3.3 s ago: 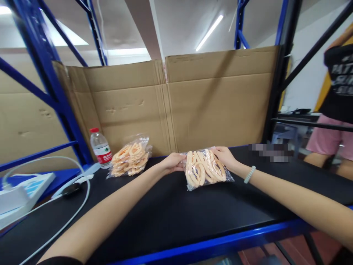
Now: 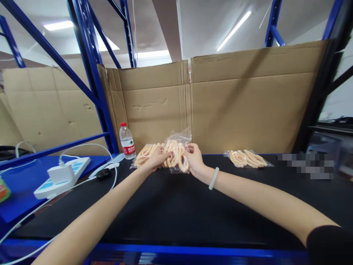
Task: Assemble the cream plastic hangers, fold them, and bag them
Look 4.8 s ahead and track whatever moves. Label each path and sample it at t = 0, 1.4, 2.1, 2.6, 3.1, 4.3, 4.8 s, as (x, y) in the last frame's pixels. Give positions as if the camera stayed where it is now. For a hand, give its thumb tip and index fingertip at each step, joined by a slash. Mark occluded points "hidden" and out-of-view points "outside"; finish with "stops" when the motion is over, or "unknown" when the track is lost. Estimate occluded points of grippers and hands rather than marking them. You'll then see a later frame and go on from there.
clear plastic hanger bag: (178, 154) (204, 173) (199, 172) (199, 172) (197, 174) (186, 178) (183, 181)
cream folding hanger: hidden hidden hidden hidden (229, 167) (224, 159) (224, 159)
cream folding hanger: hidden hidden hidden hidden (226, 177) (225, 166) (225, 166)
cream folding hanger: hidden hidden hidden hidden (196, 163) (182, 168) (200, 174)
cream folding hanger with hook: hidden hidden hidden hidden (194, 177) (176, 182) (198, 189)
right hand: (183, 151)/(186, 147) (219, 174)/(205, 170) (201, 183)/(189, 174) (214, 178)/(203, 174) (243, 181)/(229, 175) (193, 188)/(180, 181) (215, 195)/(200, 188)

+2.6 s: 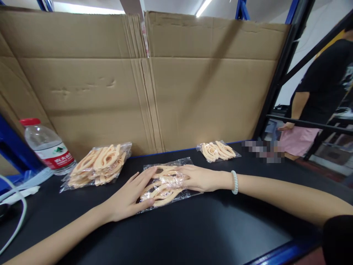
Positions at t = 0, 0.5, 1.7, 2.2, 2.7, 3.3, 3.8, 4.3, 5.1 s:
clear plastic hanger bag: (167, 184) (165, 185) (148, 198) (145, 201) (127, 205) (109, 232) stops
cream folding hanger: hidden (201, 175) (196, 161) stops
cream folding hanger: hidden (198, 190) (197, 174) stops
cream folding hanger: hidden (163, 172) (143, 183) (166, 190) (182, 180) (185, 181) stops
cream folding hanger with hook: hidden (160, 191) (134, 207) (164, 211) (179, 198) (185, 198) stops
left hand: (152, 200)/(157, 169) (150, 204)/(159, 177) (127, 221)/(139, 185) (124, 227)/(138, 190) (94, 227)/(113, 190) outside/(149, 232) outside/(147, 235) outside/(145, 236) outside/(144, 237)
right hand: (185, 190)/(170, 190) (217, 190)/(201, 187) (157, 213)/(135, 209) (185, 220)/(166, 214) (197, 203)/(181, 197) (262, 151)/(260, 144) (257, 154)/(256, 145) (238, 158)/(234, 152) (260, 155)/(261, 146)

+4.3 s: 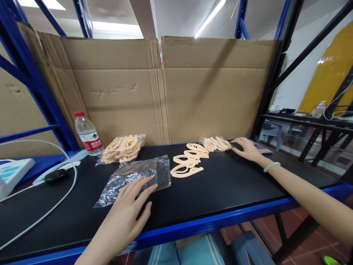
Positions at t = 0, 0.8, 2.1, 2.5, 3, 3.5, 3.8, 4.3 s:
right hand: (232, 148)/(230, 144) (254, 149)/(255, 142) (254, 149)/(255, 144) (254, 149)/(255, 144) (254, 150)/(255, 144) (253, 148)/(255, 143) (207, 164)/(200, 156) (188, 177)/(184, 173)

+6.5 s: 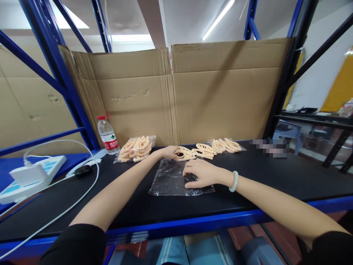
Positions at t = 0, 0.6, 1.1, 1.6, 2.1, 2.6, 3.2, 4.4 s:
clear plastic hanger bag: (178, 179) (180, 168) (179, 168) (149, 120) (138, 141) stops
cream folding hanger with hook: (184, 155) (174, 141) (168, 147) (163, 146) (167, 150) (179, 158) (180, 162) (180, 172)
left hand: (178, 158)/(178, 154) (173, 149)/(168, 149) (172, 155)/(163, 155) (167, 158)/(157, 158) (172, 161)/(161, 159) unknown
right hand: (185, 187)/(185, 178) (193, 150)/(193, 153) (186, 156)/(189, 160) (156, 110)/(160, 115) unknown

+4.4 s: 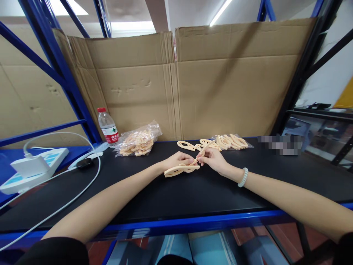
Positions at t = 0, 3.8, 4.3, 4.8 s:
cream folding hanger with hook: (183, 169) (172, 163) (171, 162) (168, 154)
small curved cream hanger piece: (202, 152) (201, 160) stops
long cream hanger arm piece: hidden (192, 180) (192, 179) (187, 160)
left hand: (197, 161)/(198, 168) (171, 158)/(171, 149) (170, 158)/(171, 153) (170, 152)/(167, 150)

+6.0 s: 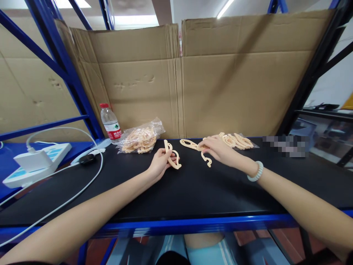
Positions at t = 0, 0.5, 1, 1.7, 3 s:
cream folding hanger with hook: (173, 155) (177, 157) (185, 160) (189, 168) (160, 192)
small curved cream hanger piece: (206, 159) (197, 161) (194, 157) (201, 160) (199, 163)
left hand: (171, 150)/(170, 151) (179, 152)/(177, 153) (188, 156)/(184, 154) (187, 158)/(187, 148) (180, 153)/(181, 160)
right hand: (202, 149)/(199, 150) (201, 163)/(193, 167) (195, 161)/(189, 152) (195, 149)/(194, 152) (190, 154)/(191, 160)

